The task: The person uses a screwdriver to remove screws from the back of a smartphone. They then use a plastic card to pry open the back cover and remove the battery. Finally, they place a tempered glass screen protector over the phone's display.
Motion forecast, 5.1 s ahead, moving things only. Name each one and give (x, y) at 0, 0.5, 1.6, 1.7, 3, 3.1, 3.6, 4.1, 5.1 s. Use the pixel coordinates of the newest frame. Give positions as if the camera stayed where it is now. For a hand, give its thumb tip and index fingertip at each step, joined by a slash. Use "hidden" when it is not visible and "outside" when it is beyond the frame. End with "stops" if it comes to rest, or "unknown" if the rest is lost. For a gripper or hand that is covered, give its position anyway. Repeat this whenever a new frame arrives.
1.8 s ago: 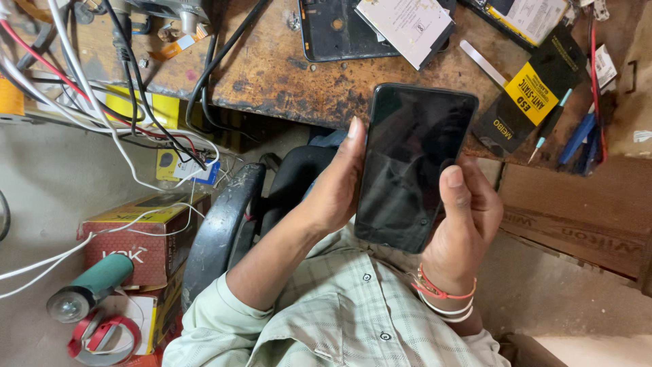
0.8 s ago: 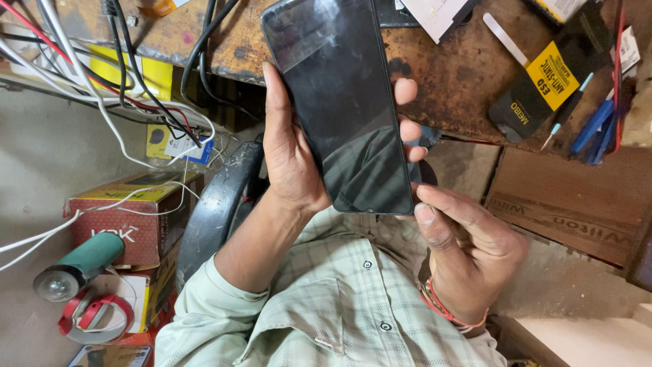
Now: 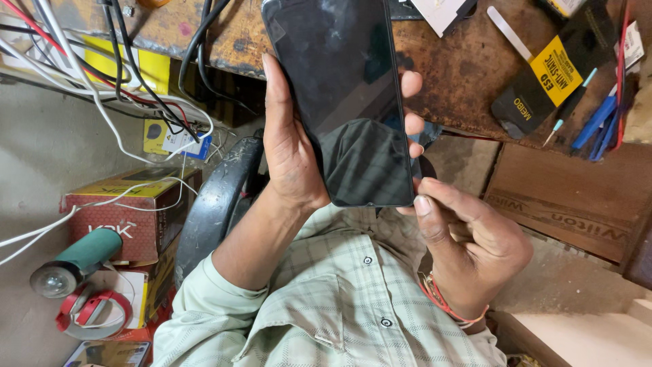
black smartphone: (346, 97) (357, 100) (392, 115) (395, 118) (391, 115) (397, 122) (398, 127) (387, 124) (403, 134)
left hand: (259, 62)/(382, 72) (270, 67)/(388, 72) (311, 76)/(422, 88) (316, 78)/(422, 88) (312, 79)/(421, 93) (320, 81)/(427, 96) (325, 85)/(419, 86) (373, 104)/(349, 55) (396, 121)/(355, 40)
right hand: (427, 198)/(437, 180) (426, 201)/(448, 176) (440, 186)/(455, 183) (442, 185)/(458, 183) (437, 182)/(455, 178) (442, 183)/(458, 178) (443, 182)/(471, 158) (430, 176)/(456, 157) (439, 179)/(456, 168)

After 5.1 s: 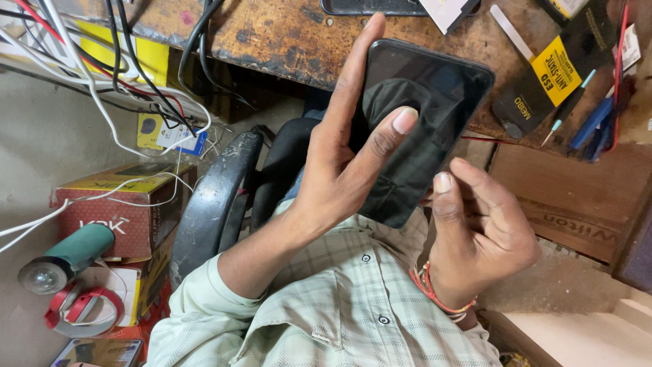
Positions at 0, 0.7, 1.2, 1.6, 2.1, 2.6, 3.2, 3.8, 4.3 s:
black smartphone: (413, 133) (423, 142) (440, 157) (388, 122) (459, 102) (445, 184) (440, 197) (394, 187) (324, 17)
left hand: (408, 119)/(369, 36) (425, 134)/(392, 43) (440, 161)/(417, 69) (371, 102)/(338, 31) (323, 128)/(387, 116) (374, 187)/(386, 168) (383, 198)/(395, 176) (360, 197)/(386, 131) (355, 77)/outside
right hand: (445, 179)/(462, 169) (464, 182)/(472, 171) (507, 178)/(476, 195) (460, 223)/(456, 178) (544, 164)/(597, 136) (499, 140)/(530, 122) (485, 161)/(511, 150) (434, 264)/(488, 270) (506, 124)/(544, 118)

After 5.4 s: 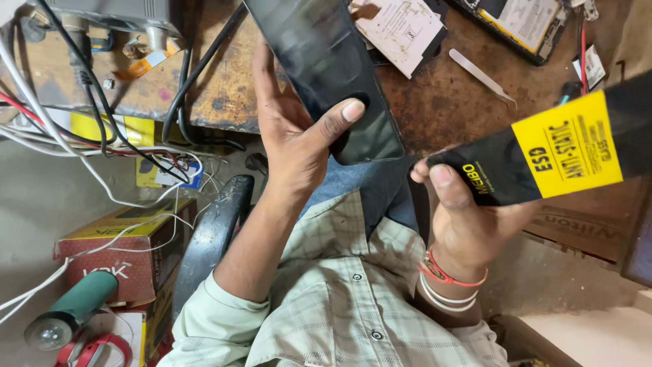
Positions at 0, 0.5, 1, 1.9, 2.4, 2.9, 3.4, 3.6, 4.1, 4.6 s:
black smartphone: (326, 66) (302, 79) (289, 82) (298, 86) (303, 83) (318, 80) (313, 83) (314, 81) (300, 84) (308, 86)
black and yellow screen protector card: (565, 146) (512, 140) (482, 134) (478, 196) (477, 188) (477, 173) (482, 167) (491, 146) (472, 122) (473, 147)
left hand: (359, 109)/(276, 31) (279, 102)/(265, 41) (219, 98)/(309, 58) (229, 108)/(326, 67) (235, 107)/(315, 59) (255, 102)/(283, 64) (255, 102)/(280, 64) (256, 101)/(290, 64) (230, 96)/(322, 76) (237, 94)/(336, 74)
right hand: (444, 168)/(499, 142) (403, 147)/(420, 148) (386, 148)/(400, 145) (386, 142)/(420, 136) (388, 134)/(433, 130) (390, 122)/(434, 115) (387, 130)/(430, 114) (387, 132)/(418, 124) (377, 133)/(400, 129) (377, 124)/(397, 121)

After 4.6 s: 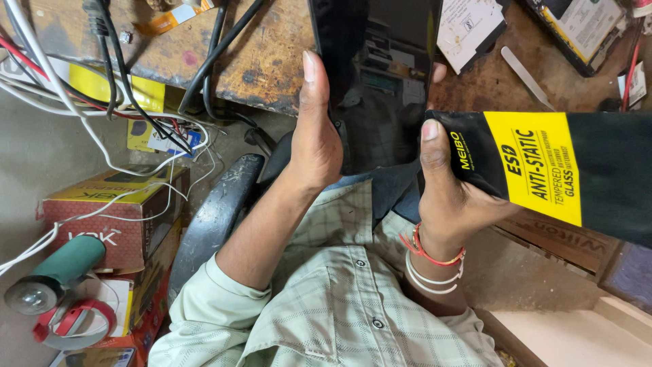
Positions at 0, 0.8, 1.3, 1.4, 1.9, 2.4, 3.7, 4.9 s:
black smartphone: (377, 66) (381, 62) (384, 59) (385, 58) (398, 60) (389, 59) (344, 90) (372, 75)
black and yellow screen protector card: (550, 170) (568, 140) (587, 116) (594, 112) (637, 60) (618, 82) (594, 209) (605, 193)
left hand: (297, 57)/(407, 60) (310, 63)/(367, 48) (309, 63)/(369, 47) (310, 66)/(372, 41) (322, 71)/(387, 66) (315, 66)/(382, 57) (260, 56)/(387, 78) (286, 92)/(343, 66)
right hand: (435, 123)/(458, 125) (444, 101)/(468, 101) (452, 77)/(477, 84) (453, 74)/(484, 81) (481, 19)/(526, 23) (459, 71)/(547, 57) (472, 182)/(521, 177) (453, 118)/(509, 119)

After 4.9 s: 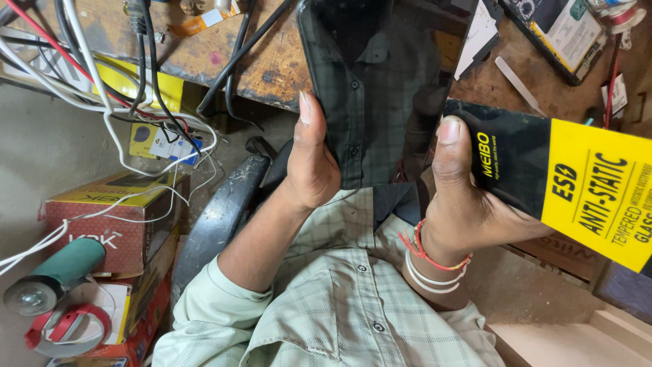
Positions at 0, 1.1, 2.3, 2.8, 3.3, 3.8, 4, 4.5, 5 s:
black smartphone: (382, 82) (363, 66) (354, 69) (356, 67) (358, 67) (362, 64) (369, 65) (378, 64) (375, 62)
black and yellow screen protector card: (601, 189) (521, 187) (535, 188) (527, 197) (495, 217) (486, 181) (506, 172) (527, 172) (465, 203)
left hand: (302, 95)/(354, 73) (301, 80)/(348, 59) (278, 67)/(382, 54) (282, 67)/(384, 58) (285, 69)/(388, 61) (296, 73)/(378, 47) (303, 70)/(351, 46) (311, 71)/(378, 58) (316, 74)/(356, 84)
right hand: (461, 121)/(513, 122) (419, 138)/(452, 130) (423, 156)/(457, 145) (421, 156)/(441, 148) (417, 151)/(435, 146) (417, 124)/(447, 116) (428, 109)/(484, 99) (434, 105)/(498, 93) (415, 141)/(435, 134)

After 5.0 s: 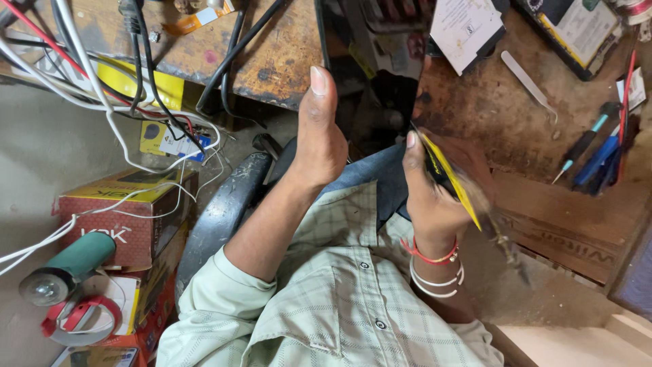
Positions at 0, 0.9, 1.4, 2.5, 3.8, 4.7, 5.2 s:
black smartphone: (375, 59) (410, 57) (381, 60) (417, 42) (377, 62) (366, 65) (362, 66)
black and yellow screen protector card: (467, 199) (555, 143) (511, 175) (601, 86) stops
small orange plastic strip: hidden hidden hidden hidden (486, 125) (441, 116) (433, 108)
left hand: (316, 71)/(358, 82) (342, 88)/(395, 80) (320, 67)/(383, 70) (351, 71)/(395, 42) (303, 48)/(402, 52) (290, 52)/(374, 42) (289, 57)/(387, 51)
right hand: (416, 137)/(436, 129) (452, 90)/(485, 83) (421, 132)/(447, 126) (513, 139)/(553, 134) (480, 140)/(510, 118) (442, 128)/(461, 112) (435, 118)/(453, 113)

